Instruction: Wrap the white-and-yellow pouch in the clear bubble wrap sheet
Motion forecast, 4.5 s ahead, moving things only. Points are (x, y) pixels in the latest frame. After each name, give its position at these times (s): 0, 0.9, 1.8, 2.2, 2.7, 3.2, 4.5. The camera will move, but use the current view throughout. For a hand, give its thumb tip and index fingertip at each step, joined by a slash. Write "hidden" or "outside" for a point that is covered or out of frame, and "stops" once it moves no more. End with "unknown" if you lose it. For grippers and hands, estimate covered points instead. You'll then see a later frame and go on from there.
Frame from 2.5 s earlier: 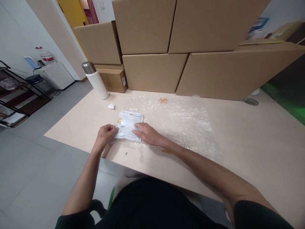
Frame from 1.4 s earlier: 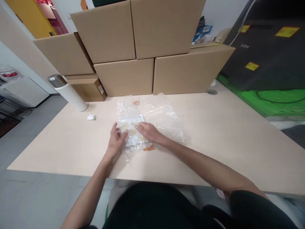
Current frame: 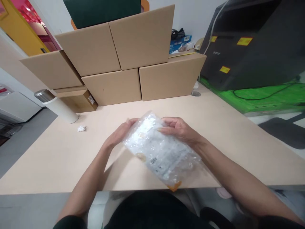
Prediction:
white-and-yellow pouch: (157, 148) (147, 132) (146, 133) (145, 132) (146, 130) (116, 133) (125, 144)
clear bubble wrap sheet: (161, 150) (149, 135) (147, 136) (147, 134) (151, 133) (132, 132) (135, 139)
left hand: (131, 118)/(143, 122) (140, 135)/(136, 123) (140, 150)/(137, 125) (141, 150)/(136, 124) (143, 141)/(148, 131) (106, 139)/(112, 139) (107, 150)/(107, 154)
right hand: (159, 130)/(159, 129) (151, 126)/(150, 118) (157, 146)/(153, 121) (158, 133)/(159, 116) (162, 128)/(160, 123) (171, 115)/(172, 112) (162, 129)/(164, 123)

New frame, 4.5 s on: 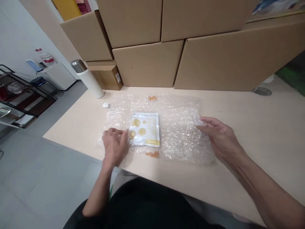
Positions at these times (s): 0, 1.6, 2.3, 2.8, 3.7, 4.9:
white-and-yellow pouch: (144, 130) (112, 128) (139, 124) (143, 122) (174, 119) (166, 120)
clear bubble wrap sheet: (157, 128) (149, 128) (157, 124) (158, 122) (175, 116) (169, 127)
left hand: (127, 131)/(125, 135) (104, 129)/(99, 131) (148, 131)/(149, 130) (132, 123)/(131, 113) (181, 134)/(187, 123) (162, 122)/(150, 106)
right hand: (196, 126)/(199, 119) (113, 132)/(113, 132) (149, 125)/(146, 122) (149, 118)/(144, 122) (174, 112)/(181, 113) (175, 115)/(179, 107)

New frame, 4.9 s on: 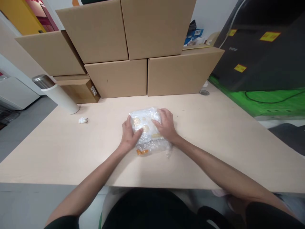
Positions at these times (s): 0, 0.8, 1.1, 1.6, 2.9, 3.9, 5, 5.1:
white-and-yellow pouch: (146, 126) (146, 128) (146, 129) (146, 129) (144, 126) (128, 127) (140, 135) (141, 136)
clear bubble wrap sheet: (150, 132) (148, 132) (148, 133) (148, 132) (148, 130) (145, 127) (155, 136) (155, 137)
left hand: (142, 128)/(130, 115) (141, 145)/(136, 117) (139, 146)/(136, 117) (139, 146)/(136, 117) (138, 144)/(136, 119) (113, 126)/(116, 119) (108, 146)/(110, 145) (124, 143)/(125, 148)

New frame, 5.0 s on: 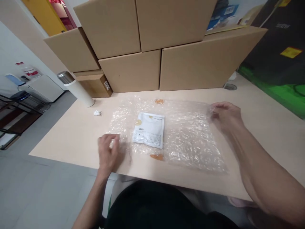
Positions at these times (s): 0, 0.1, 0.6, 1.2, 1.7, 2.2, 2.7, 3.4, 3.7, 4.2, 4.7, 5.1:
white-and-yellow pouch: (149, 130) (150, 131) (126, 130) (123, 131) (122, 132) (131, 131) (146, 130) (171, 126) (176, 123) (173, 122) (173, 139) (164, 128)
clear bubble wrap sheet: (164, 132) (165, 133) (165, 134) (164, 129) (158, 129) (156, 127) (162, 123) (177, 120) (179, 119) (175, 117) (169, 130) (168, 133)
left hand: (118, 138)/(120, 137) (133, 136)/(133, 140) (113, 133)/(111, 138) (109, 137)/(108, 143) (110, 138)/(109, 139) (121, 129)/(130, 127) (156, 139)/(157, 137) (172, 126)/(177, 114) (187, 139)/(191, 128) (183, 139)/(184, 126) (161, 117)/(164, 105) (154, 119)/(154, 112)
right hand: (211, 110)/(213, 106) (211, 110)/(212, 106) (210, 111)/(212, 107) (203, 101)/(210, 95) (127, 141)/(126, 137) (132, 130)/(130, 135) (158, 128)/(155, 129) (175, 125)/(168, 129) (196, 131)/(192, 130) (182, 112)/(181, 116) (174, 126)/(169, 125) (172, 114)/(172, 116)

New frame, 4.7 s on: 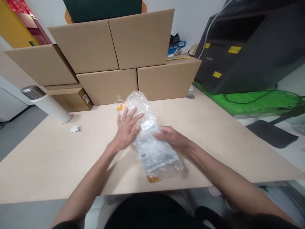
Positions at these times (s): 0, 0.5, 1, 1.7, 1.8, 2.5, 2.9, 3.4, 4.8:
white-and-yellow pouch: (155, 146) (147, 137) (146, 129) (149, 133) (149, 133) (148, 132) (148, 133) (146, 130) (155, 146)
clear bubble wrap sheet: (150, 139) (150, 141) (150, 133) (151, 134) (151, 134) (149, 133) (147, 134) (147, 133) (155, 140)
left hand: (142, 127)/(144, 116) (137, 129)/(136, 123) unknown
right hand: (154, 134)/(150, 133) (152, 123)/(152, 125) (152, 119)/(148, 116) (150, 134)/(150, 115) unknown

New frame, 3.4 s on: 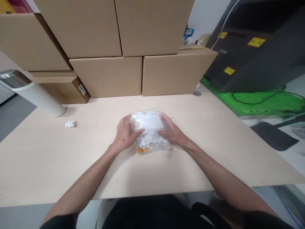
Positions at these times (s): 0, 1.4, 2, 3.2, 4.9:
white-and-yellow pouch: (149, 127) (161, 147) (155, 152) (140, 142) (109, 141)
clear bubble wrap sheet: (152, 132) (164, 143) (168, 147) hidden (148, 138)
left hand: (142, 131)/(132, 117) (168, 154)/(158, 121) (166, 174)/(168, 154) (91, 159)/(76, 149) (91, 151)/(92, 151)

